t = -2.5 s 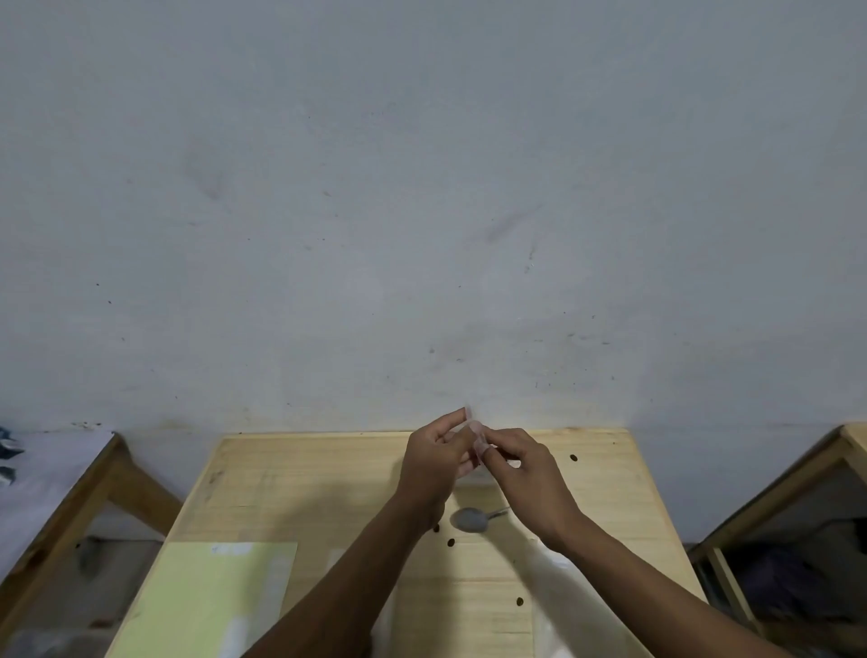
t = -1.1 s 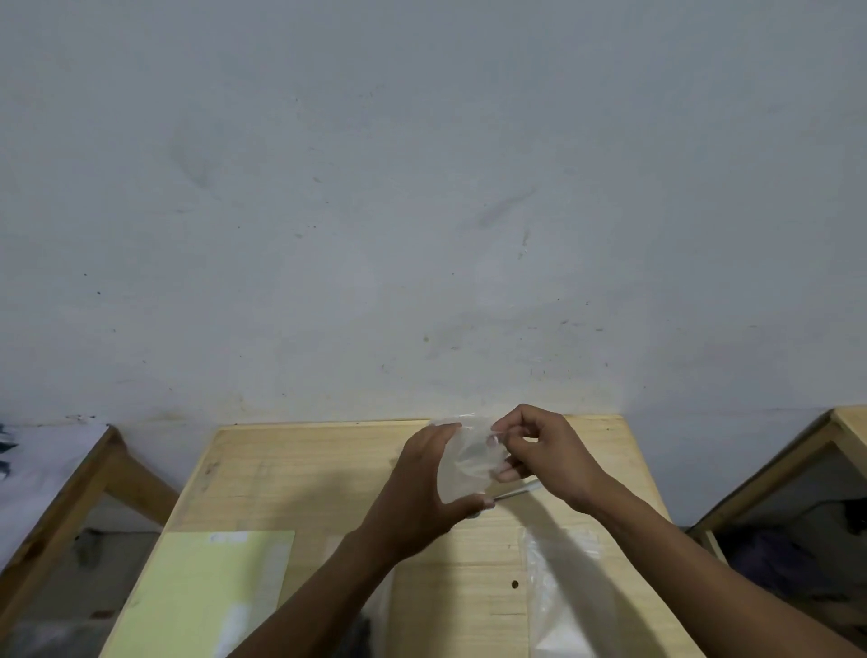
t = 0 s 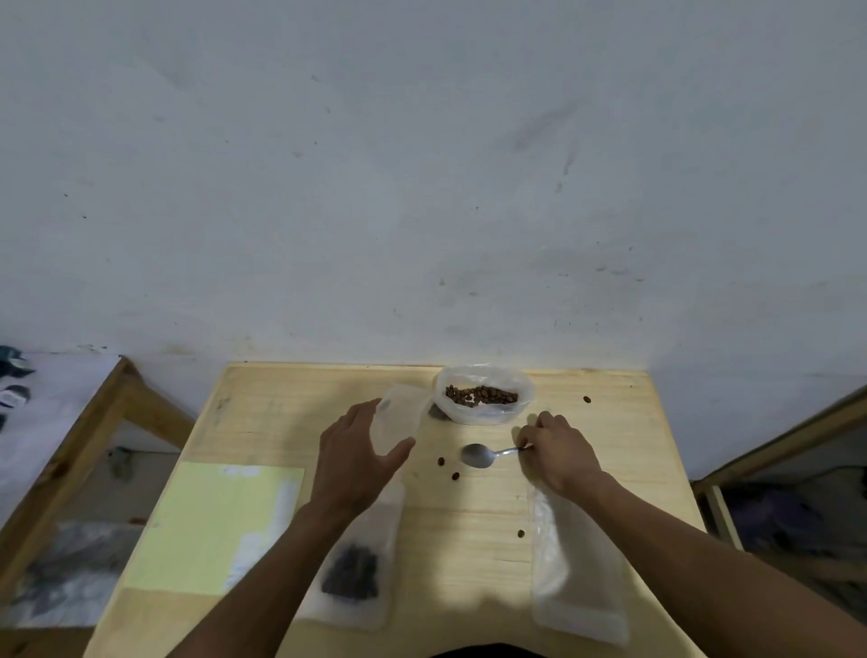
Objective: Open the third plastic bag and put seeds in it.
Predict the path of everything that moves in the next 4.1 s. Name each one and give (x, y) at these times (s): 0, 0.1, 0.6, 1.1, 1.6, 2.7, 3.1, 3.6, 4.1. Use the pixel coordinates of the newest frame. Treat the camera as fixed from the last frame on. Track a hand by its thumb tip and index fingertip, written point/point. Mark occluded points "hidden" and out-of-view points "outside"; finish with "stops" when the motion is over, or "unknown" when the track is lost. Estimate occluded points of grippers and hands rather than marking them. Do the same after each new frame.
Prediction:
clear plastic zip bag: (400, 417) (401, 420) (407, 425) (453, 432) (470, 429) (440, 405) (435, 403) (453, 418) (444, 420)
metal spoon: (503, 452) (502, 454) (511, 431) (535, 361) (499, 390) (492, 375) (499, 362) (501, 390) (504, 387)
left hand: (413, 436)/(383, 397) (416, 439)/(386, 400) (421, 444)/(395, 406) (465, 452)/(453, 404) (473, 456)/(464, 406) (446, 421)/(431, 374) (441, 424)/(421, 381) (457, 442)/(444, 394) (453, 442)/(439, 401)
right hand: (528, 445)/(520, 448) (531, 445)/(524, 453) (531, 432)/(529, 434) (565, 350)/(554, 351) (518, 387)/(503, 389) (535, 372)/(518, 370) (549, 356)/(530, 356) (530, 394)/(515, 393) (551, 392)/(533, 386)

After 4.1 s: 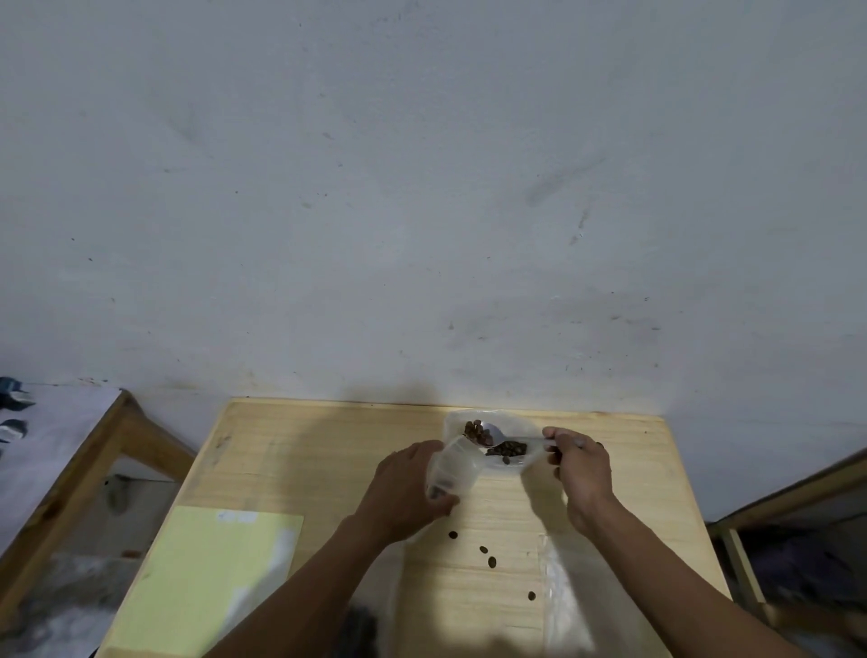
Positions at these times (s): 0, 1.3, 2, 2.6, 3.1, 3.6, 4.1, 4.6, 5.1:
clear plastic zip bag: (451, 469) (440, 495) (452, 514) (488, 516) (502, 528) (497, 548) (450, 603) (328, 632) (293, 636)
metal spoon: (515, 438) (547, 445) (539, 513) stops
left hand: (460, 495)/(446, 448) (454, 503)/(423, 445) (466, 520)/(433, 454) (459, 453)/(453, 444) (480, 456)/(476, 461) (480, 462)/(476, 472) (436, 468)/(429, 481) (353, 510)/(348, 498) (344, 621)/(324, 603)
right hand: (563, 441)/(544, 434) (594, 428)/(577, 431) (579, 494)/(588, 474) (521, 454)/(521, 474) (511, 464)/(514, 462) (501, 472)/(504, 470) (494, 471)/(505, 482) (421, 530)/(426, 548) (366, 619)/(372, 568)

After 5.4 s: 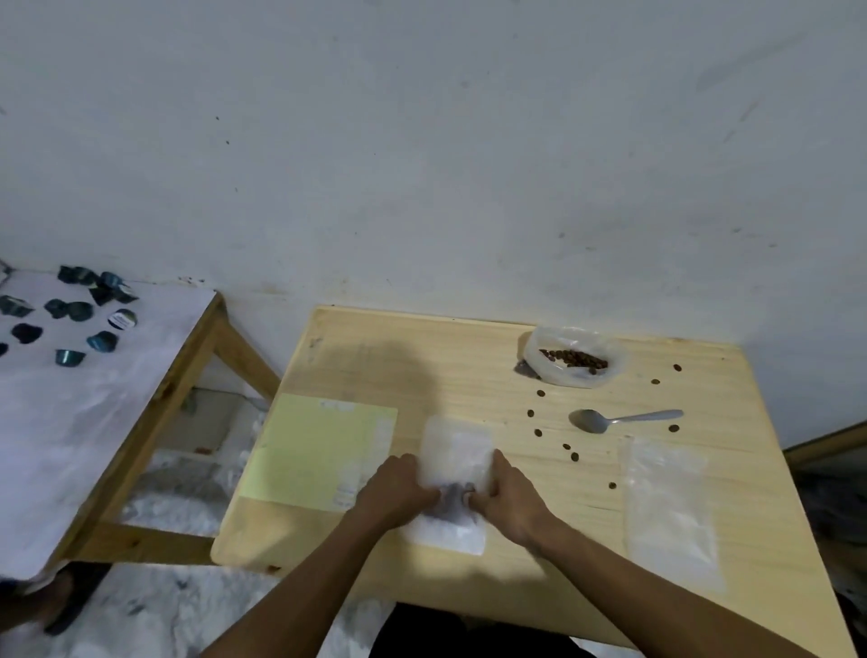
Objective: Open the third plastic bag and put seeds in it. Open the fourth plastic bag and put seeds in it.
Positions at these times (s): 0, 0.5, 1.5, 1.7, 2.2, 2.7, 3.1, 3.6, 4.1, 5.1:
clear plastic zip bag: (454, 475) (525, 446) stops
clear plastic zip bag: (672, 513) (672, 513) (623, 409) (614, 376) (607, 351) (617, 348) (613, 352) (614, 354) (615, 354) (598, 350)
left hand: (446, 489)/(417, 474) (585, 454)/(583, 447) (594, 382)/(603, 378) (591, 346)/(588, 340) (612, 337)/(616, 342) (605, 348)/(610, 356) (609, 345)/(600, 364) (610, 363)/(611, 330) (629, 387)/(597, 333) (602, 362)/(569, 329)
right hand: (464, 490)/(480, 466) (677, 463)/(690, 437) (687, 390)/(678, 380) (662, 351)/(649, 340) (628, 353)/(614, 335) (634, 361)/(619, 375) (656, 344)/(637, 346) (657, 337)/(639, 336) (665, 322)/(652, 318) (618, 364)/(617, 351)

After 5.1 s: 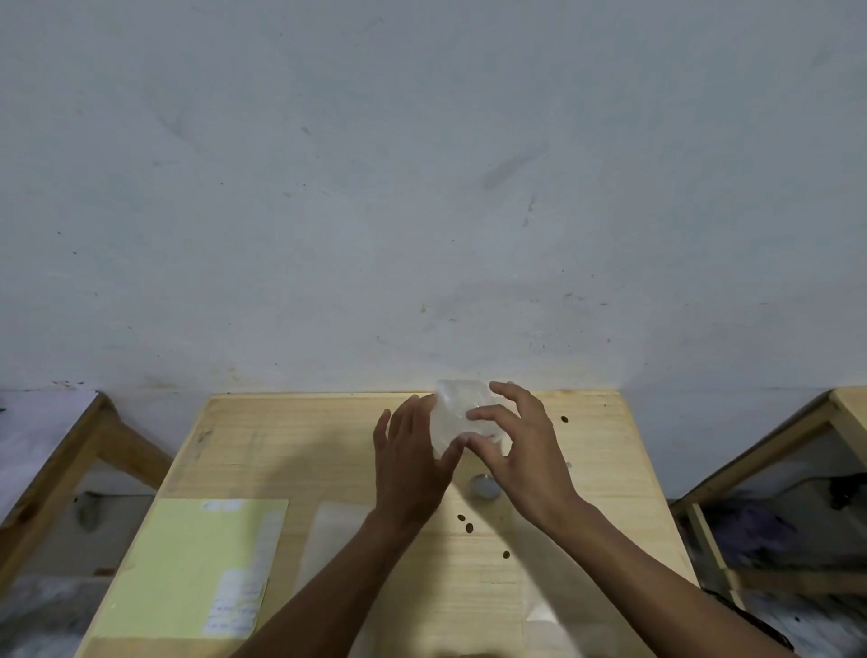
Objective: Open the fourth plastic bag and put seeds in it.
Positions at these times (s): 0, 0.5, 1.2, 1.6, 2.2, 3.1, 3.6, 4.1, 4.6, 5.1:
clear plastic zip bag: (462, 418) (441, 428) (446, 462) (443, 460) (455, 460) (461, 467) (444, 441) (452, 433) (443, 446) (454, 454)
metal spoon: (499, 483) (499, 483) (514, 478) (525, 423) (504, 401) (487, 421) (523, 388) (496, 384) (517, 385) (493, 411)
left hand: (461, 432)/(433, 400) (431, 451)/(413, 423) (443, 478)/(430, 441) (438, 475)/(427, 439) (449, 473)/(439, 437) (454, 486)/(445, 445) (446, 454)/(424, 426) (461, 442)/(440, 413) (442, 471)/(424, 438) (446, 478)/(438, 439)
right hand: (467, 433)/(467, 420) (494, 427)/(487, 413) (527, 470)/(525, 475) (554, 433)/(549, 433) (520, 396)/(512, 386) (526, 423)/(510, 418) (568, 375)/(555, 366) (509, 363)/(495, 366) (542, 361)/(525, 359) (512, 402)/(501, 401)

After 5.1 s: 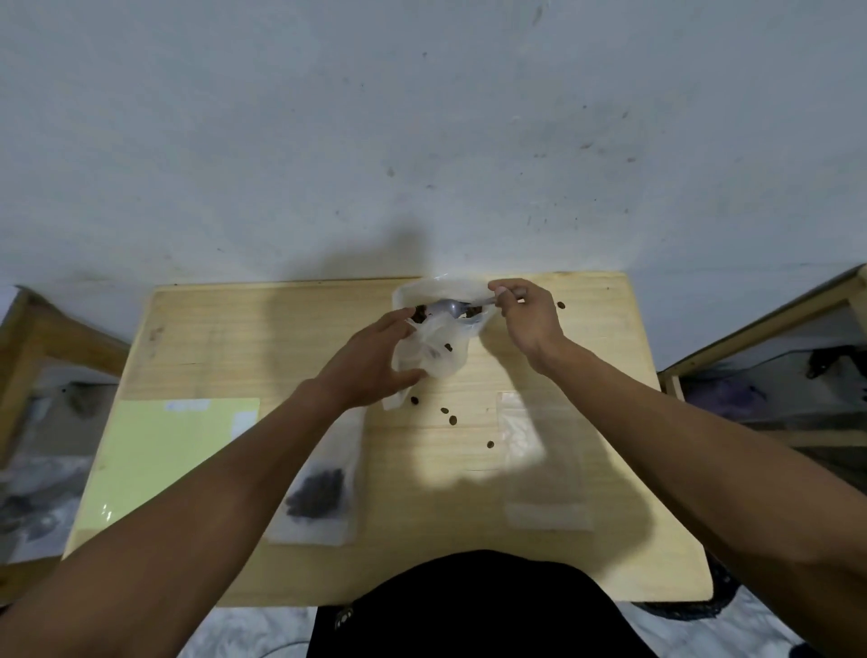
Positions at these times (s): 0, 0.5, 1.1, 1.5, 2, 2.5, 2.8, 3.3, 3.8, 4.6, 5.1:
clear plastic zip bag: (433, 349) (433, 361) (426, 346) (422, 340) (429, 353) (433, 344) (414, 330) (405, 327) (387, 323) (399, 317) (422, 321)
metal spoon: (477, 303) (459, 312) (510, 279) (471, 301) (484, 300) (467, 304) (499, 265) (504, 262) (494, 339) (499, 363) (492, 373)
left hand: (424, 374)/(414, 333) (422, 383)/(417, 335) (421, 371)/(402, 332) (425, 356)/(402, 323) (425, 372)/(412, 318) (426, 368)/(412, 321) (416, 348)/(394, 321) (415, 336)/(392, 329) (398, 332)/(376, 326) (409, 330)/(382, 313) (431, 326)/(404, 298)
right hand: (501, 289)/(487, 288) (492, 298)/(478, 301) (562, 250)/(538, 262) (495, 275)/(480, 285) (505, 278)/(495, 288) (515, 290)/(496, 297) (552, 244)/(530, 252) (559, 238)/(543, 246) (541, 320)/(525, 329) (538, 330)/(549, 336) (454, 306)/(456, 290)

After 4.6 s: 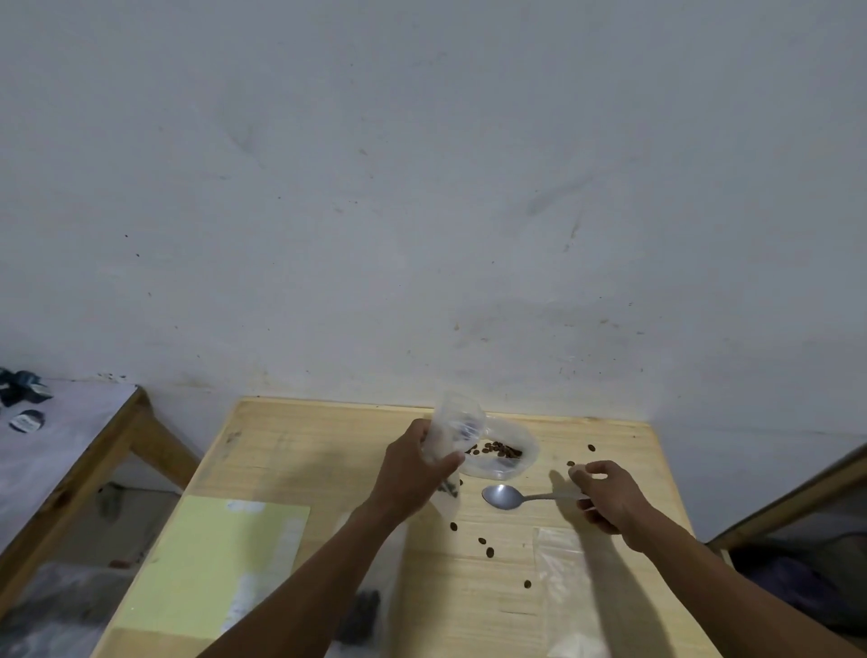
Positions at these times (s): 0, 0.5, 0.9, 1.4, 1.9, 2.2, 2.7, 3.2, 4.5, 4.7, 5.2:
clear plastic zip bag: (454, 440) (477, 443) (486, 450) (491, 426) (497, 428) (502, 429) (494, 444) (476, 435) (355, 589) (356, 587) (351, 594)
left hand: (462, 452)/(439, 435) (483, 449)/(460, 424) (457, 403)/(466, 403) (469, 397)/(466, 385) (464, 403)/(470, 399) (464, 393)/(463, 394) (483, 398)/(483, 403) (437, 390)/(438, 395) (343, 593)/(337, 579) (346, 587)/(331, 557) (510, 561)/(504, 555)
right hand: (573, 467)/(583, 474) (506, 431)/(506, 419) (513, 408)/(511, 419) (523, 381)/(524, 398) (536, 372)/(539, 392) (527, 383)/(534, 396) (496, 399)/(498, 401) (497, 396)/(512, 407) (360, 630)/(387, 582) (368, 617)/(393, 578) (591, 572)/(610, 537)

